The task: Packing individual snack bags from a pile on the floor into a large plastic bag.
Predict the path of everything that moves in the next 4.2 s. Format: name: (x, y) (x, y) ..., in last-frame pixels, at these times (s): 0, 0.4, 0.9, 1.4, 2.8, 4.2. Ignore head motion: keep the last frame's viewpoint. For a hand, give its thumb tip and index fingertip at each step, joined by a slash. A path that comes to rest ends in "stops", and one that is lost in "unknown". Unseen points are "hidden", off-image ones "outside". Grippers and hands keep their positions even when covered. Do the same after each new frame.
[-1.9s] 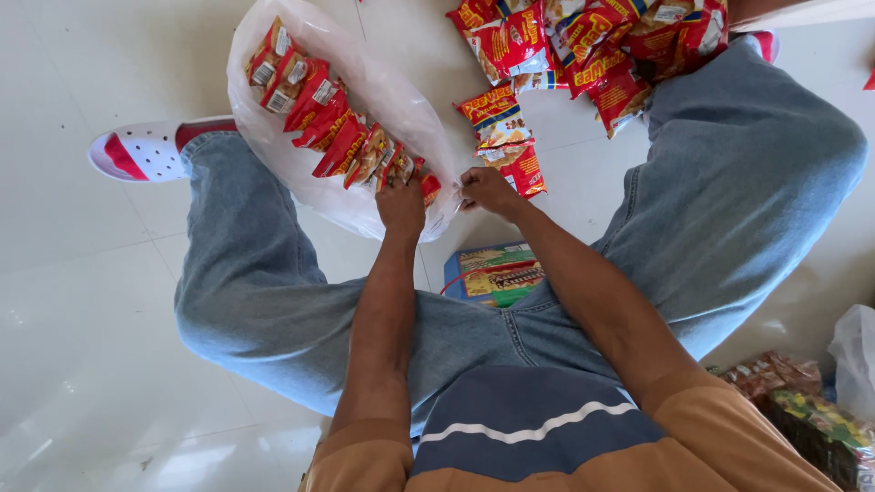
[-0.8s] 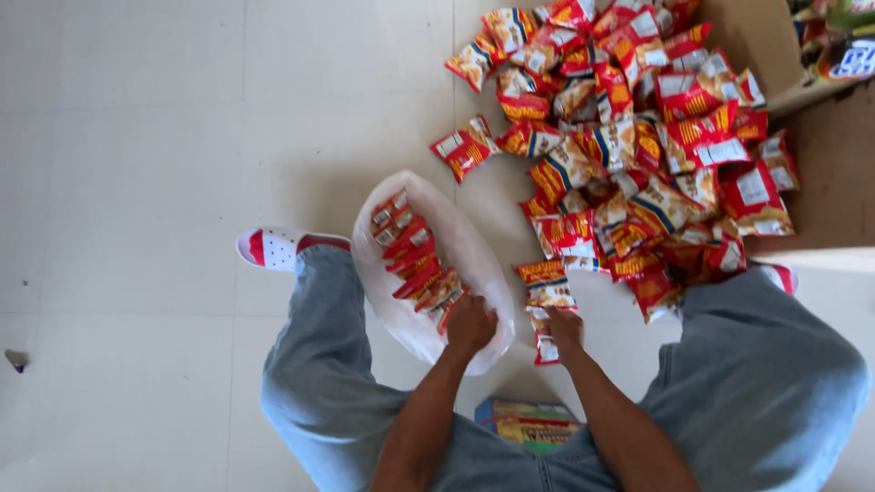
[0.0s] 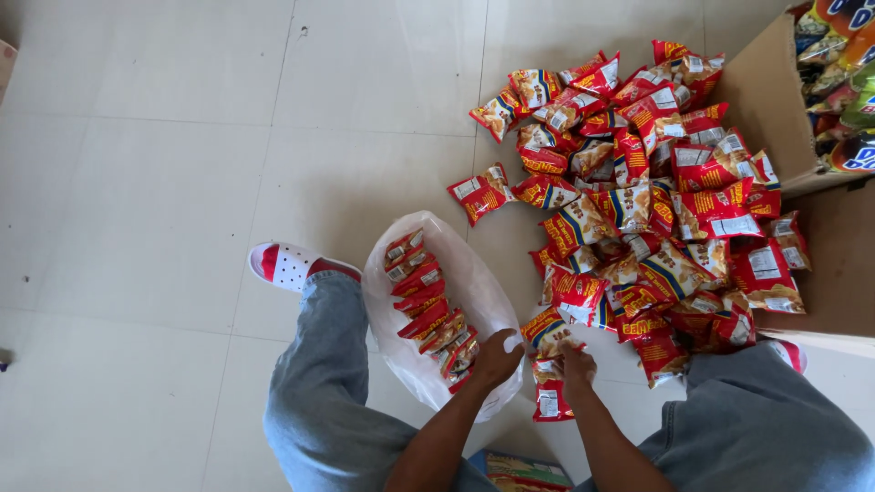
large white plastic bag: (443, 314) (441, 314) (440, 284) stops
red PeeWee snack bag: (548, 335) (541, 302) (463, 257) (459, 235) (438, 236) (438, 236)
red PeeWee snack bag: (576, 294) (576, 294) (576, 294) (576, 294) (576, 294) (500, 259)
left hand: (525, 344)/(512, 329) (510, 333)/(503, 322) (452, 257)/(451, 242) (458, 239)/(456, 240) (537, 295)/(537, 269) (478, 251)/(471, 252)
right hand: (561, 339)/(562, 348) (560, 309)/(571, 308) (483, 259)/(491, 247) (467, 256)/(473, 246) (559, 324)/(567, 317) (506, 270)/(515, 259)

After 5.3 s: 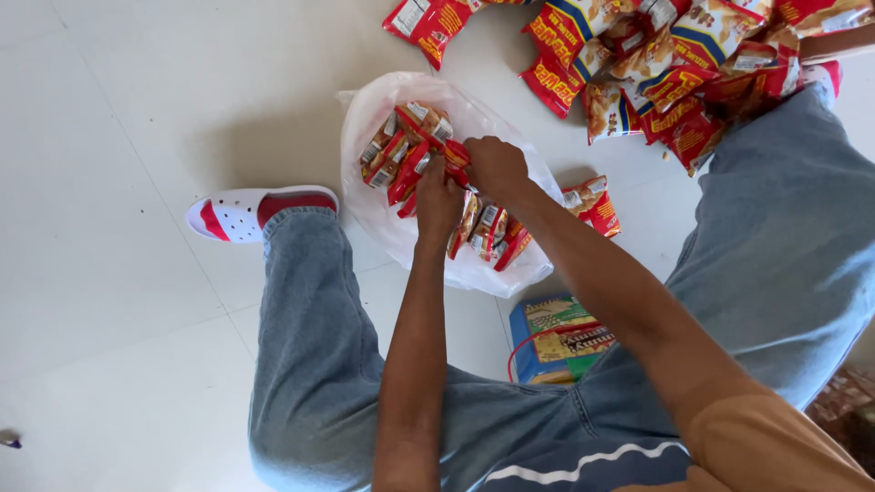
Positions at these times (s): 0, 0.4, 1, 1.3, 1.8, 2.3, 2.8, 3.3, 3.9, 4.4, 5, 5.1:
large white plastic bag: (448, 184) (448, 184) (448, 184) (448, 184) (448, 184) (448, 184) (448, 184) (448, 184) (418, 197) (437, 188) (442, 193) (442, 193)
red PeeWee snack bag: (453, 160) (461, 169) (439, 170) (458, 177) (458, 177) (458, 177) (458, 177) (461, 174) (438, 156) (438, 156) (436, 172) (438, 170)
red PeeWee snack bag: (592, 209) (592, 209) (592, 209) (594, 226) (566, 228) (614, 176) (577, 189) (521, 191) (492, 206) (496, 199) (494, 201) (487, 193)
left hand: (454, 182)/(449, 161) (456, 179)/(449, 162) (490, 186)/(483, 176) (593, 199)/(591, 184) (584, 214)/(558, 199) (631, 162)/(607, 158) (571, 183)/(549, 189) (471, 164)/(470, 165) (482, 177)/(483, 175) (504, 160)/(501, 156) (462, 202)/(457, 190) (464, 203)/(460, 190)
right hand: (469, 174)/(473, 159) (476, 171)/(481, 132) (536, 159)/(540, 147) (594, 215)/(614, 215) (591, 214)/(588, 221) (668, 167)/(650, 159) (616, 205)/(611, 169) (539, 210)/(555, 174) (508, 220)/(506, 195) (514, 210)/(511, 194) (512, 210)/(505, 192) (506, 206)/(499, 187)

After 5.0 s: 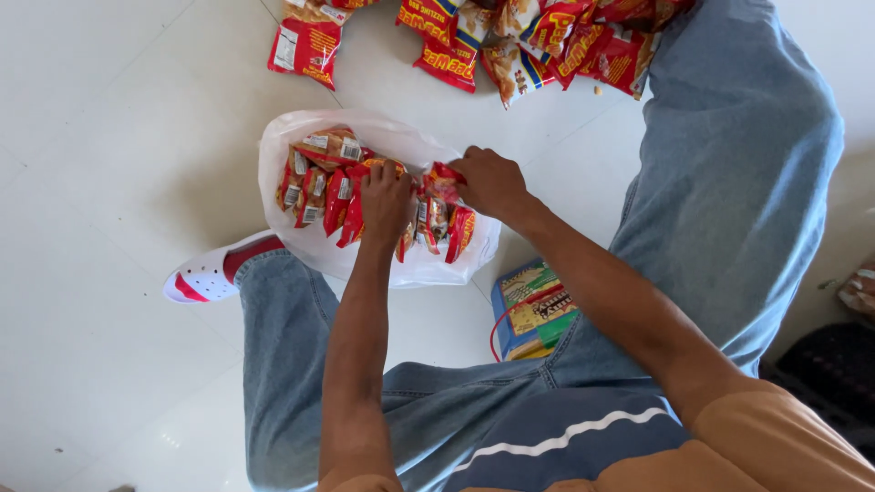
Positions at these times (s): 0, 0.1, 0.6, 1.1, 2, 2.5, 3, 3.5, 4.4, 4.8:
large white plastic bag: (377, 200) (377, 200) (377, 200) (377, 206) (383, 184) (383, 184) (383, 184) (407, 170) (408, 168) (403, 181)
red PeeWee snack bag: (381, 168) (383, 165) (398, 164) stops
red PeeWee snack bag: (443, 182) (434, 176) (447, 181) (448, 192) (461, 180) stops
red PeeWee snack bag: (537, 21) (537, 21) (537, 21) (537, 21) (509, 54) (428, 105) (351, 190) (363, 221) (357, 215) (354, 225)
left hand: (415, 190)/(406, 180) (417, 190)/(409, 179) (453, 199)/(440, 169) (452, 203)/(444, 195) (503, 50)/(453, 29) (416, 94)/(394, 84) (334, 224)/(322, 229) (341, 231)/(355, 234) (353, 236)/(348, 232) (356, 244)/(346, 243)
right hand: (459, 188)/(449, 171) (453, 184)/(442, 167) (475, 171)/(477, 146) (474, 186)/(473, 183) (544, 68)/(545, 53) (462, 97)/(452, 78) (359, 191)/(373, 170) (373, 221)/(377, 193) (365, 223)/(360, 197) (427, 184)/(418, 163)

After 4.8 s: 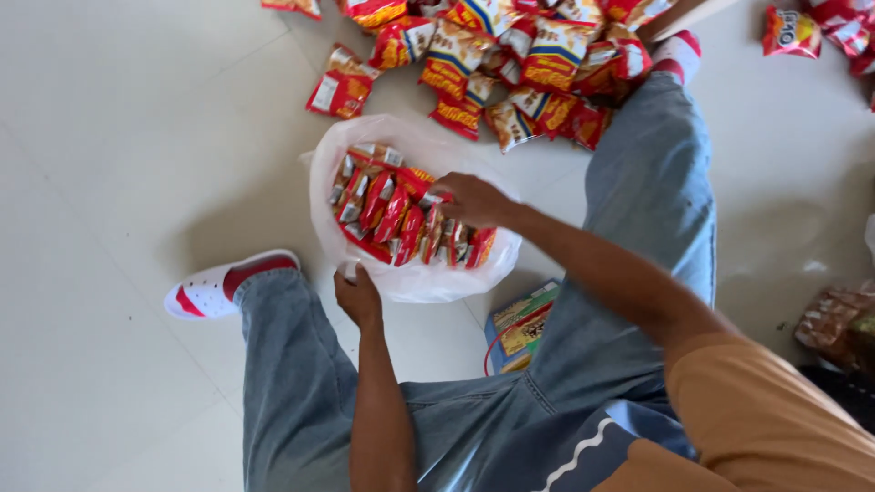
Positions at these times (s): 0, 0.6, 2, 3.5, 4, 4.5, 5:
left hand: (359, 264)/(348, 264) (371, 247)/(329, 255) (490, 289)/(468, 278) (527, 325)/(508, 310) (530, 332)/(511, 318) (533, 327)/(513, 316) (551, 310)/(529, 303)
right hand: (439, 210)/(431, 192) (541, 203)/(539, 190) (524, 169)/(520, 159) (463, 327)/(498, 285) outside (375, 257)/(399, 229) (511, 159)/(528, 156)

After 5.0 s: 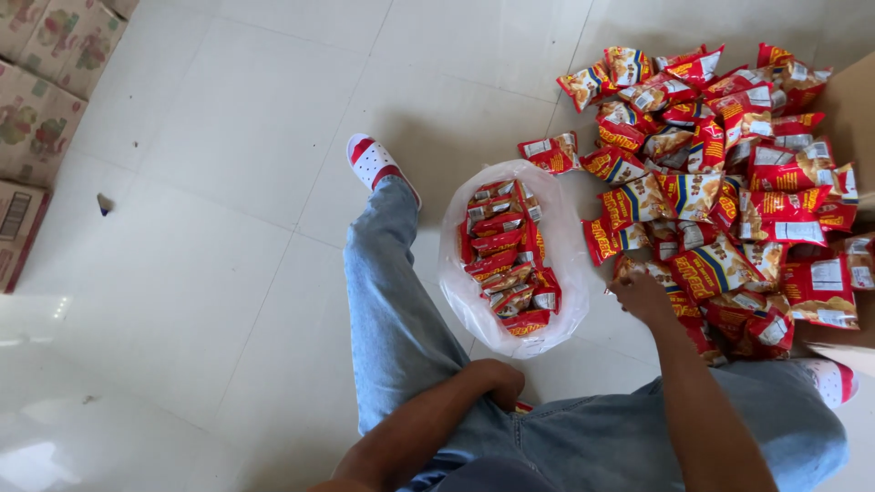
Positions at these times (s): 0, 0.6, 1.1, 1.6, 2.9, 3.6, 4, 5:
large white plastic bag: (513, 258) (513, 258) (513, 258) (513, 258) (513, 258) (513, 258) (542, 257) (549, 262)
red PeeWee snack bag: (714, 268) (714, 268) (714, 268) (748, 270) (601, 299) (580, 294) (562, 291) (513, 295)
left hand: (552, 398)/(536, 385) (573, 422)/(563, 407) (568, 401)/(557, 387) (579, 379)/(569, 374) (567, 299)/(561, 299) (520, 304)/(499, 304) (513, 314)/(457, 314) (491, 330)/(489, 326)
right hand: (606, 284)/(617, 294) (617, 340)/(621, 346) (619, 331)/(623, 334) (726, 286)/(771, 269) (594, 313)/(597, 296) (576, 308)/(580, 295) (562, 310)/(569, 297) (507, 308)/(520, 300)

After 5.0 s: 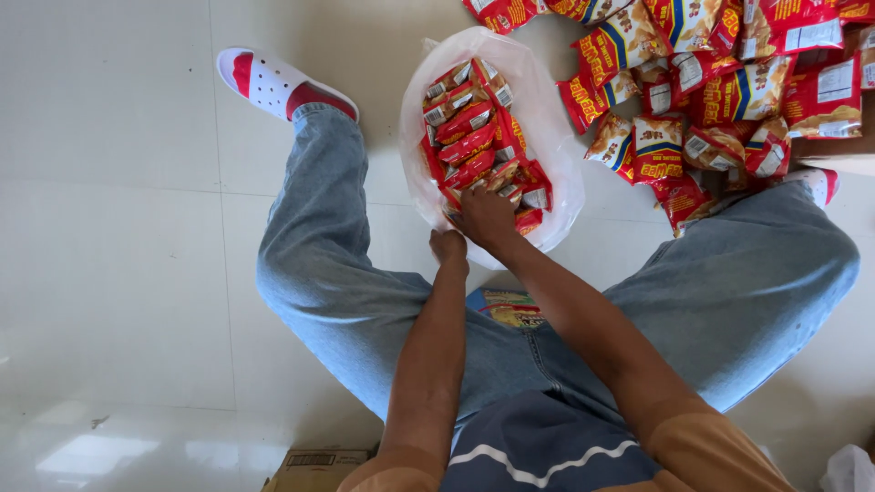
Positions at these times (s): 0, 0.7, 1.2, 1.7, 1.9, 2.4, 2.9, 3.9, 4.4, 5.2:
large white plastic bag: (491, 148) (501, 134) (531, 145) (558, 181) (558, 181) (558, 181) (558, 181) (558, 181) (558, 181) (516, 166)
red PeeWee snack bag: (455, 205) (466, 202) (500, 226) stops
red PeeWee snack bag: (714, 148) (714, 148) (714, 148) (714, 148) (714, 148) (714, 148) (692, 188) (600, 175) (537, 172) (515, 215)
left hand: (448, 231)/(445, 224) (468, 239)/(467, 233) (520, 250)/(507, 280) (537, 268)/(524, 284) (551, 281)/(540, 294) (553, 277)/(550, 273) (554, 304)/(542, 298) (595, 195)/(588, 183) (539, 195)/(527, 187) (494, 249)/(481, 271)
right hand: (455, 212)/(469, 198) (476, 216)/(477, 204) (538, 204)/(535, 194) (592, 228)/(591, 221) (593, 232)/(592, 226) (630, 217)/(644, 208) (702, 207)/(731, 183) (642, 194)/(635, 182) (568, 193)/(572, 172) (533, 231)/(531, 195)

